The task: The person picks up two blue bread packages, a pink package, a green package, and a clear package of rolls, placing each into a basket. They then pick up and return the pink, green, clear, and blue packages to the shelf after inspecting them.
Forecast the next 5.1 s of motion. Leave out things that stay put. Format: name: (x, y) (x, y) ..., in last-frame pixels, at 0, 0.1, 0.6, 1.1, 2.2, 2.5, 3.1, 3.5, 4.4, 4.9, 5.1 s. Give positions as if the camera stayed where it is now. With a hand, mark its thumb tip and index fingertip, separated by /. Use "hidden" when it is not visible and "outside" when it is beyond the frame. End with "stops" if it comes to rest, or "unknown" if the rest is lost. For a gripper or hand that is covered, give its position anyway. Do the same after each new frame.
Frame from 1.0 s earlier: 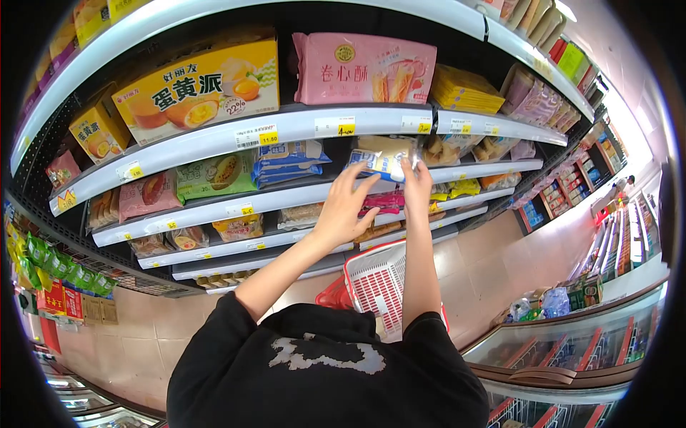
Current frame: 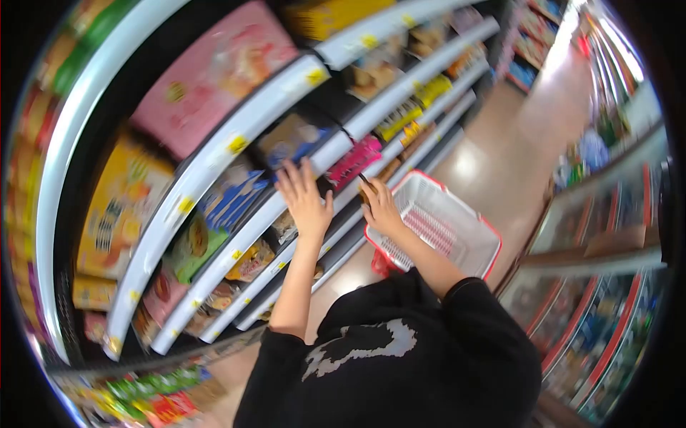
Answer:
blue and clear bread package: hidden (436, 265) (436, 265) (430, 265) (370, 230) (334, 241) (325, 246) (334, 249) (343, 206) (289, 131) (287, 133)
left hand: (329, 192)/(304, 160) (347, 204)/(327, 173) (394, 285)/(400, 257) (395, 282)/(396, 258) (343, 227)/(344, 221) (298, 240)/(301, 230) (300, 266)/(291, 247) (315, 274)/(307, 267) (308, 242)/(277, 216) (320, 182)/(296, 148) (318, 185)/(295, 153)
right hand: (366, 207)/(364, 182) (399, 238)/(397, 216) (436, 286)/(444, 276) (435, 271)/(438, 267) (402, 223)/(399, 197) (360, 242)/(354, 222) (354, 243)/(346, 221) (364, 248)/(362, 237) (367, 209)/(370, 183) (300, 111)/(307, 99) (299, 112)/(306, 101)

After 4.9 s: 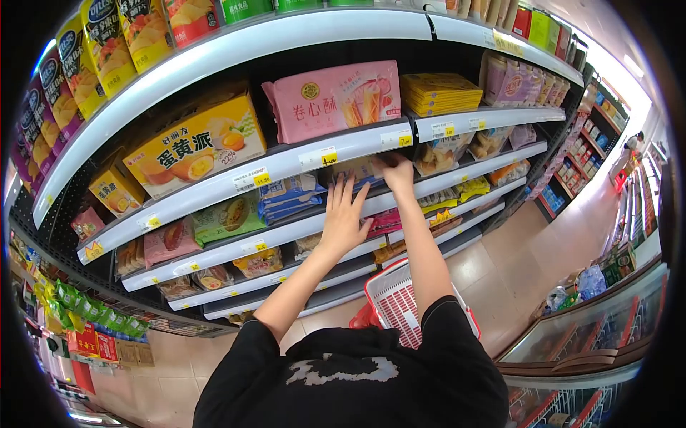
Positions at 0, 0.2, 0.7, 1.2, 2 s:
left hand: (370, 220)/(366, 185) (364, 223)/(361, 189) (308, 323)/(308, 314) (283, 362)/(282, 358) (269, 377)/(273, 380)
right hand: (374, 160)/(382, 153) (373, 160)/(381, 154) (387, 339)/(398, 328) (392, 355)/(401, 348) (367, 371)/(376, 369)

